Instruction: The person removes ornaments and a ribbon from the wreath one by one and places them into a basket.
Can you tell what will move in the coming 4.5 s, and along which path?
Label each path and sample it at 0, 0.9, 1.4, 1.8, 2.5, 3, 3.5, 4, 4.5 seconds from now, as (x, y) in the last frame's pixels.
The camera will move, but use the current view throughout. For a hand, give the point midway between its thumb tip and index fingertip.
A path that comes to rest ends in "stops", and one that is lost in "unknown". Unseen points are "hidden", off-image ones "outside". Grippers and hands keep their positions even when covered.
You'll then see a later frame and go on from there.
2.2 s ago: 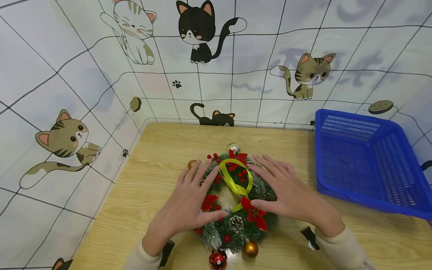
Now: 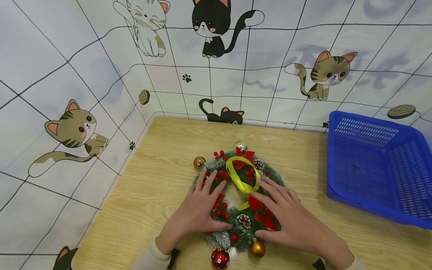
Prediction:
green Christmas wreath with yellow ribbon: (236, 200) (240, 193) (240, 189) (241, 188) (243, 188) stops
orange-gold ball ornament: (257, 249) (257, 249) (257, 249) (277, 218) (284, 212) (289, 206) (298, 198) (311, 190) (330, 180)
left hand: (231, 203) (235, 195) (237, 193) (239, 193) (223, 201) (227, 200) stops
right hand: (255, 212) (262, 219) (269, 219) (272, 219) (278, 213) (286, 209) (295, 201) (311, 191) (331, 182)

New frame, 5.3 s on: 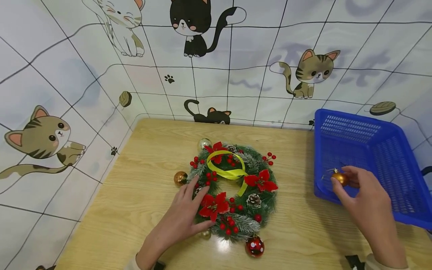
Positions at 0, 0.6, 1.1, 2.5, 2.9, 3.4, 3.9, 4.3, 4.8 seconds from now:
orange-gold ball ornament: (339, 179) (351, 181) (334, 187) stops
right hand: (340, 177) (350, 181) (358, 180) (340, 179) (332, 181) (321, 184) (315, 189) (309, 189) (301, 193)

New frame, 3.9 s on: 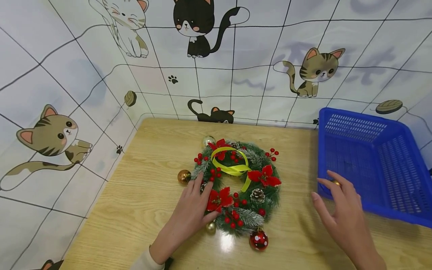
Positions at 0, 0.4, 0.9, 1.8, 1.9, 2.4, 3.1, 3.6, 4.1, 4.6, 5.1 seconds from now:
green Christmas wreath with yellow ribbon: (236, 187) (236, 185) (235, 182) (234, 180) (234, 179) (234, 177) stops
red polka-dot ball ornament: (259, 240) (259, 240) (259, 240) (259, 240) (259, 240) (259, 240) (278, 214) (283, 211) (287, 210) (292, 206) (300, 198)
left hand: (219, 198) (220, 198) (221, 196) (222, 195) (223, 195) (225, 194) (227, 194) (230, 197) (224, 196) (219, 193) (214, 189)
right hand: (318, 188) (312, 188) (304, 192) (292, 201) (291, 203) (285, 210) (276, 213) (278, 214) (285, 209) (290, 206) (297, 200)

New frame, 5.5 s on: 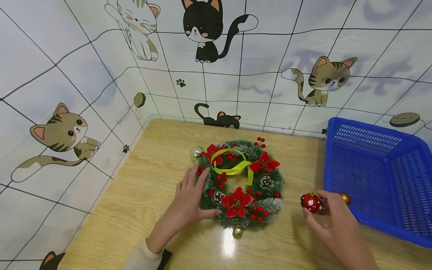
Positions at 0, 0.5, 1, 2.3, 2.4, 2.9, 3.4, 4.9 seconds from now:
red polka-dot ball ornament: (311, 202) (321, 194) (341, 188) (350, 196) (350, 196) (348, 198) (348, 198) (341, 205)
left hand: (217, 190) (217, 190) (219, 192) (216, 196) (216, 196) (215, 199) (215, 201) (216, 202)
right hand: (312, 204) (325, 195) (344, 188) (358, 194) (358, 195) (356, 194) (354, 194) (345, 186)

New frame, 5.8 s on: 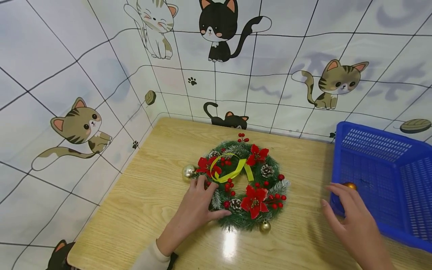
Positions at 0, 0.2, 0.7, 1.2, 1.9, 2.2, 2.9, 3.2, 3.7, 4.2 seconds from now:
green Christmas wreath with yellow ribbon: (242, 184) (242, 185) (242, 186) (242, 186) (243, 187) (244, 188) (245, 189) stops
small pale gold ball ornament: (265, 227) (265, 227) (265, 227) (265, 227) (265, 227) (265, 227) (265, 227) (265, 227) (283, 227) (288, 225)
left hand: (226, 202) (226, 203) (228, 204) (227, 207) (228, 208) (229, 209) (231, 213) stops
right hand: (326, 194) (322, 195) (310, 202) (303, 206) (295, 212) (293, 215) (289, 217) stops

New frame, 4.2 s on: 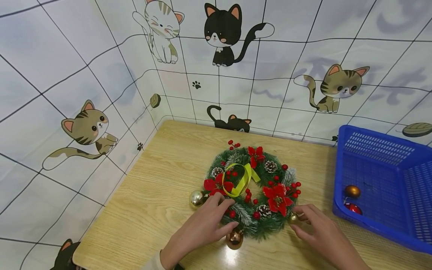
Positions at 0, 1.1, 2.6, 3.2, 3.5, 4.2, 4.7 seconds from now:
small pale gold ball ornament: (292, 218) (300, 212) (317, 201) (324, 199) (331, 199) (341, 196) (352, 195)
left hand: (238, 213) (236, 207) (231, 198) (232, 198) (232, 200) stops
right hand: (295, 220) (302, 214) (317, 202) (325, 200) (331, 199) (342, 196) (350, 194)

